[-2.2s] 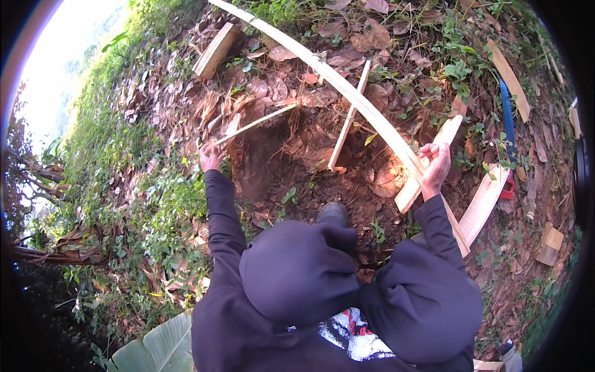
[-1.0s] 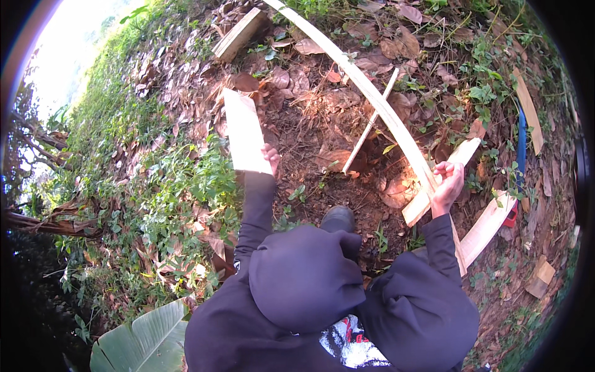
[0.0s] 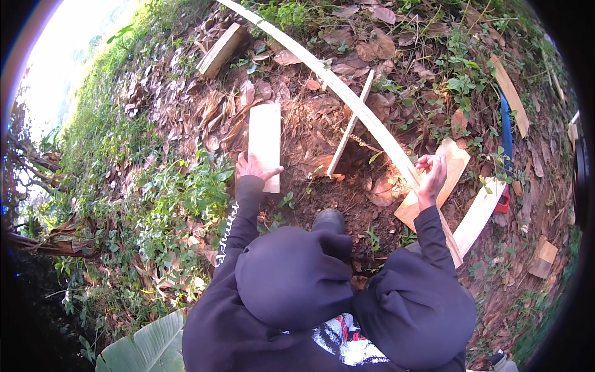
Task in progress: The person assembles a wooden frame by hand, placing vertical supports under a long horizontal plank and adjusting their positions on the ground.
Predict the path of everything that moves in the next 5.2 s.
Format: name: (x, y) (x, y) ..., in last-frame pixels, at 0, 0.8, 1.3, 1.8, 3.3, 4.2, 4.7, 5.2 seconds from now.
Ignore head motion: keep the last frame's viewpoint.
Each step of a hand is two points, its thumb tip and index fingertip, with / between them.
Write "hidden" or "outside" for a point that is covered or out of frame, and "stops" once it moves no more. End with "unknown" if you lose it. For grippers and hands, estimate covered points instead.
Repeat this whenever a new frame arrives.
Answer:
short pale wooden board: (265, 146) (254, 104) (276, 94) (269, 98) (281, 92) stops
left hand: (275, 172)/(244, 156) (245, 127)/(240, 112) (259, 110)/(259, 95) (259, 111)/(253, 98) (276, 101)/(267, 88) (283, 104)/(267, 90) (272, 107)/(271, 88) (274, 107)/(271, 90)
right hand: (433, 156)/(425, 161) (431, 156)/(422, 161) (426, 156)/(419, 160) (386, 164)/(399, 145) stops

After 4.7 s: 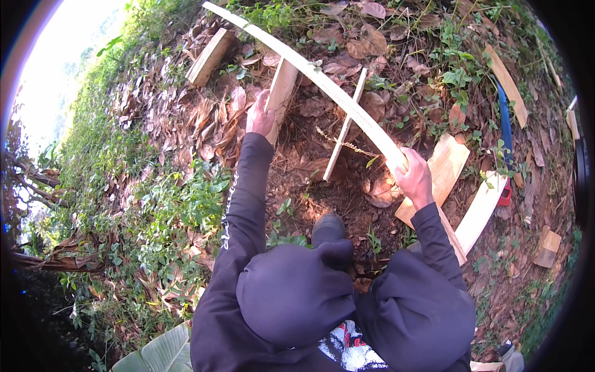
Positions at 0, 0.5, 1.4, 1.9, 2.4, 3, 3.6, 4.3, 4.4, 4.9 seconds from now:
long narrow wooden plank: (346, 103) (346, 104) (346, 105) (341, 108) (355, 113) stops
short pale wooden board: (280, 99) (278, 98) (278, 98) (270, 100) (273, 99) (274, 99) (274, 102) (268, 104) (266, 105) (278, 97)
left hand: (269, 111)/(267, 91) (272, 110)/(268, 93) (272, 114)/(266, 100) (265, 113)/(261, 103) (264, 110)/(260, 104) (262, 112)/(258, 105) (262, 116)/(256, 110) (255, 120)/(249, 113) (254, 121)/(249, 113) (265, 115)/(259, 109)
right hand: (391, 163)/(401, 149) (392, 165)/(402, 148) (394, 166)/(402, 150) (393, 166)/(402, 148) (450, 232)/(326, 222) (407, 218)/(399, 219) (401, 253)/(402, 269) (400, 255)/(400, 273) (400, 254)/(400, 272) (405, 248)/(404, 266)

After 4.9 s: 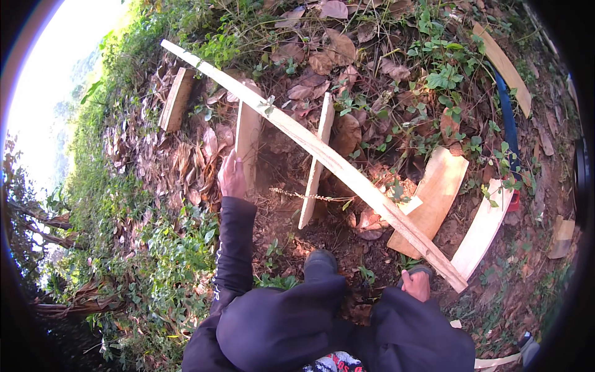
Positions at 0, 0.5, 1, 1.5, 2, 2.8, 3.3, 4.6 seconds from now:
short pale wooden board: (248, 135) (253, 135) (249, 137) (248, 134) (249, 133) (250, 134) (251, 133) (260, 121)
short orange-tinted wooden board: (430, 203) (430, 203) (430, 203) (428, 204) (419, 200) (406, 198) (408, 199) (414, 186)
left hand: (238, 158)/(233, 151) (241, 158)/(236, 150) (243, 157)/(233, 147) (246, 156)/(235, 146) (249, 155)/(236, 144) (251, 155)/(239, 145) (253, 155)/(240, 145) (262, 153)/(252, 145)
right hand: (404, 272)/(405, 289) (404, 270)/(404, 287) (406, 267)/(405, 277) (409, 244)/(426, 236) (391, 241)/(416, 225) (380, 243)/(402, 216) (379, 241)/(402, 215) (388, 232)/(408, 206)

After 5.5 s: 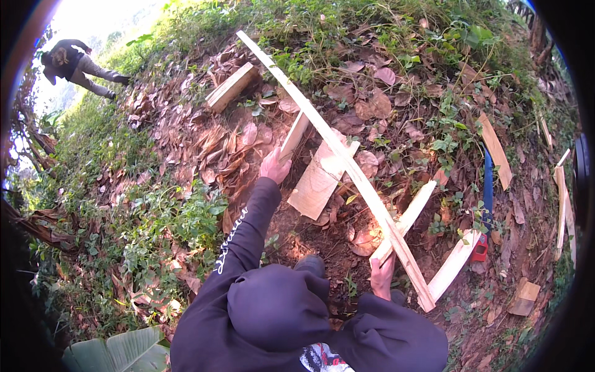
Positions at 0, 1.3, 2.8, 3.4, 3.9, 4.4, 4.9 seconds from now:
short pale wooden board: (294, 138) (289, 137) (287, 148) stops
short pale wooden board: (322, 174) (322, 174) (326, 171) (333, 170) stops
left hand: (288, 161)/(279, 149) (284, 160)/(273, 145) (312, 203)/(301, 193) (320, 208)/(311, 198) (318, 208)/(312, 196) (320, 208)/(315, 190) (318, 208)/(313, 190)

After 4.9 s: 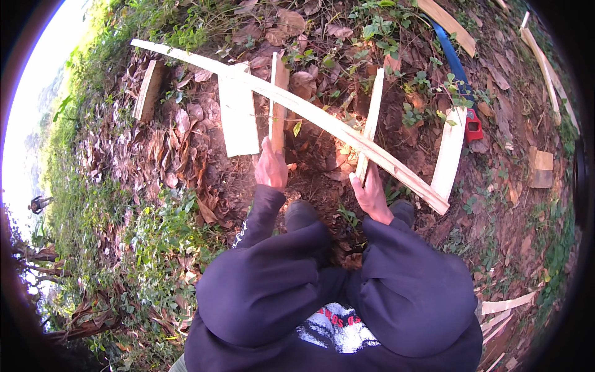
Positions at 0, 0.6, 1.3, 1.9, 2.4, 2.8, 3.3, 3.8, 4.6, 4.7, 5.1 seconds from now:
short pale wooden board: (239, 110) (239, 110) (239, 110) (238, 106) (225, 103) (216, 109) stops
left hand: (278, 152)/(264, 137) (282, 153)/(265, 137) (271, 149)/(254, 137) (260, 143)/(237, 130) (229, 135)/(222, 124) (220, 134)/(213, 125) (221, 132)/(213, 121) (220, 128)/(211, 120) (217, 131)/(213, 130) (219, 131)/(214, 131) (219, 130)/(217, 127)

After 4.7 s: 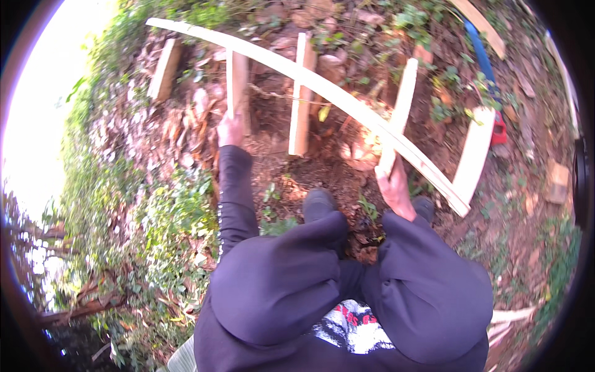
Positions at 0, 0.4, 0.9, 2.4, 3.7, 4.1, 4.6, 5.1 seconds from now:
short pale wooden board: (238, 90) (237, 91) (236, 88) (235, 86) (224, 92) stops
short pale wooden board: (302, 95) (302, 95) (302, 95) (302, 95) (288, 101) (291, 97) (296, 94) (303, 91)
left hand: (239, 112)/(233, 111) (239, 111)/(236, 108) (238, 109)/(235, 106) (237, 110)/(233, 108) (288, 140)/(262, 132) (293, 138)/(265, 125) (301, 139)/(282, 124) (307, 138)/(292, 124)

